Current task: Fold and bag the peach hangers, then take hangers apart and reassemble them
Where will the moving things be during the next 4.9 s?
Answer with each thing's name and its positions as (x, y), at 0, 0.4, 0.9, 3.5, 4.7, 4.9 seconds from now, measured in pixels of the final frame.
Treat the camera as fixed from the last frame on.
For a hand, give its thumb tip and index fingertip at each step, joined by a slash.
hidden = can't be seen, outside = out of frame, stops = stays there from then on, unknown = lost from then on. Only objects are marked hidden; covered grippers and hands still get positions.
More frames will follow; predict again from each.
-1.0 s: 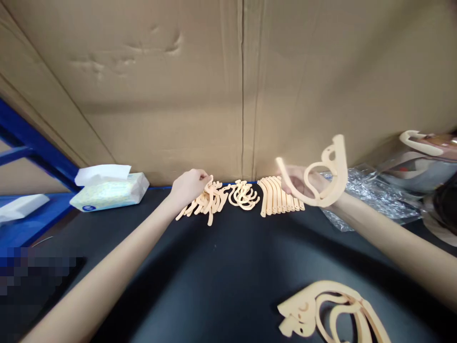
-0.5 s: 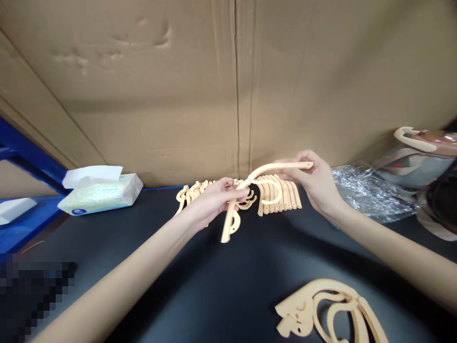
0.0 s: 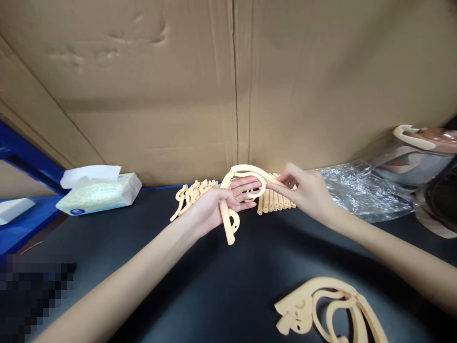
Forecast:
peach folding hanger: (239, 181) (232, 195) (222, 226) (233, 225) (271, 195) (277, 198)
left hand: (238, 208)/(255, 178) (233, 208)/(243, 196) (248, 214)/(244, 215) (251, 187)/(247, 209) (254, 191)/(248, 209) (255, 198)/(249, 208)
right hand: (269, 183)/(283, 185) (273, 180)/(276, 172) (273, 193)/(267, 199) unknown

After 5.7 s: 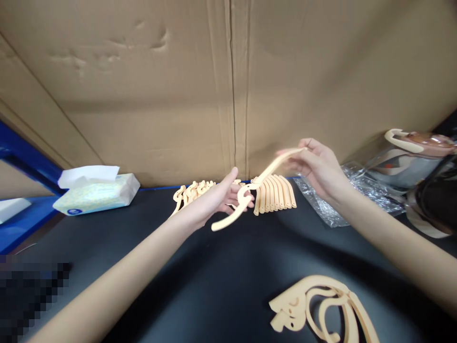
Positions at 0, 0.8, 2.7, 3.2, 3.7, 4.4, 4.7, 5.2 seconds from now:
peach folding hanger: (257, 183) (255, 192) (290, 190) (289, 191) hidden hidden hidden hidden
peach folding hanger: (330, 290) (330, 290) (330, 290) (329, 287) (325, 279) (326, 238) (327, 229) (329, 225)
left hand: (242, 171)/(247, 200) (256, 194)/(255, 211) unknown
right hand: (291, 154)/(302, 151) (271, 197)/(263, 200) (296, 196)/(287, 194) (297, 197)/(287, 196) (286, 264)/(297, 270) (256, 198)/(263, 212) (257, 197)/(264, 211) (263, 201)/(263, 206)

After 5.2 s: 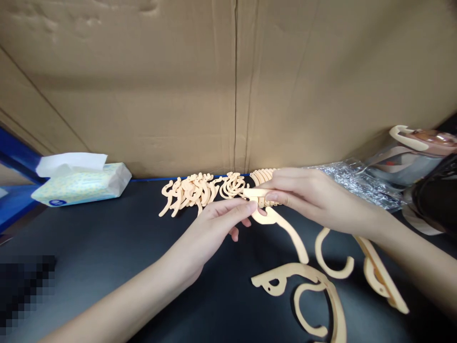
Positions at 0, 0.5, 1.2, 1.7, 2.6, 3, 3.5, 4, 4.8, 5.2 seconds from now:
peach folding hanger: (336, 224) (315, 235) (351, 220) (317, 211) (231, 202) (217, 229) (210, 245) (212, 248) (235, 224) (238, 220)
curved peach hanger arm: hidden hidden hidden hidden hidden hidden (272, 171) (273, 177) (293, 170) (292, 173)
left hand: (258, 200)/(261, 218) (252, 208)/(242, 231) (204, 172)/(197, 188) (212, 158)/(235, 173) (254, 206)/(264, 211) (246, 215)/(241, 228) (238, 205)/(243, 226) (242, 210)/(248, 223) (256, 215)/(258, 193) (257, 211)/(263, 191)
right hand: (267, 196)/(266, 202) (270, 198)/(267, 208) (284, 179)/(295, 192) (321, 130)/(311, 137) (286, 190)/(266, 181) (273, 207)/(256, 200) (276, 171)/(272, 173) (270, 174)/(264, 166) (294, 172)/(292, 167) (296, 175)/(294, 172)

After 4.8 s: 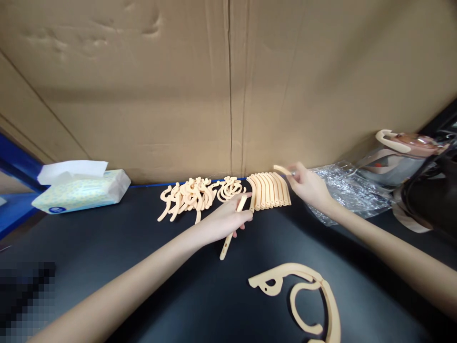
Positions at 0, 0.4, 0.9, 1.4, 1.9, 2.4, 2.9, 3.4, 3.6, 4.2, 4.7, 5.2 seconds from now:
peach folding hanger: (233, 227) (236, 223) (238, 221) (238, 220) (239, 219) (236, 217) (242, 172) (247, 174) (292, 195) (255, 176) (250, 177) (257, 193)
curved peach hanger arm: (287, 173) (287, 176) (287, 185) (286, 186) (285, 187) (285, 186) hidden hidden hidden hidden hidden hidden
left hand: (252, 217)/(254, 196) (253, 213)/(258, 194) (255, 212)/(261, 193) (254, 211)/(261, 191) (253, 211)/(257, 189) (257, 194)/(260, 194) (224, 154)/(233, 167) (236, 179)/(230, 191) (229, 177)/(223, 186) (234, 166)/(236, 185) (241, 176)/(236, 192) (241, 181)/(237, 196)
right hand: (289, 175)/(287, 171) (290, 178)/(288, 175) (287, 182)/(284, 178) (290, 184)/(283, 178) (287, 184)/(281, 178) (285, 181)/(281, 176) (245, 179)/(249, 182) (261, 177)/(255, 180) (259, 169)/(258, 182) (274, 158)/(280, 153) (256, 179)/(262, 180) (248, 182)/(256, 202)

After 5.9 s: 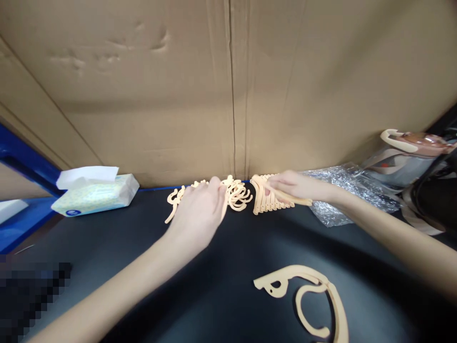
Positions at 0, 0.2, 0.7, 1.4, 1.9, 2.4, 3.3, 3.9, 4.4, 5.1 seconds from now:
peach folding hanger: (286, 194) (280, 164) (277, 190) hidden hidden hidden hidden hidden hidden hidden
peach folding hanger: (319, 283) (319, 283) (319, 283) (295, 261) (296, 246) (321, 227) (236, 187) (232, 220) (235, 235) (243, 202)
left hand: (223, 186)/(219, 200) (203, 185)/(195, 197) (259, 262)/(249, 240) (259, 217)/(259, 223) (243, 208)/(243, 224) (201, 174)/(199, 185) (248, 196)/(249, 196) (249, 224)/(248, 224) (255, 207)/(250, 221) (245, 193)/(239, 203)
right hand: (266, 181)/(273, 196) (277, 163)/(276, 170) (273, 192)/(265, 193) (262, 229)/(264, 232) (265, 212)/(265, 219) (268, 187)/(255, 187) (276, 178)/(282, 178) (272, 206)/(265, 211) (276, 179)/(274, 171) (252, 182)/(254, 199)

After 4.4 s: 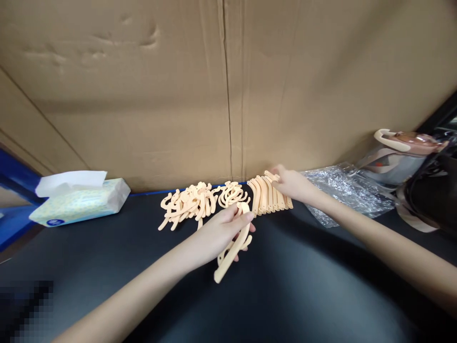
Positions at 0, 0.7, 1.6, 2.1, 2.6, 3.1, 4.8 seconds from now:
peach folding hanger: (234, 243) (242, 208) (258, 194) (297, 202) (248, 173) (251, 189) hidden
left hand: (254, 212)/(249, 226) (244, 197)/(237, 208) (238, 194)/(235, 209) (233, 186)/(225, 192) (243, 184)/(243, 197) (252, 197)/(248, 210) (249, 245)/(239, 255)
right hand: (274, 181)/(272, 173) (250, 186)/(252, 203) (257, 189)/(263, 200) (269, 168)/(269, 173) (272, 172)/(274, 165) (265, 193)/(266, 201) unknown

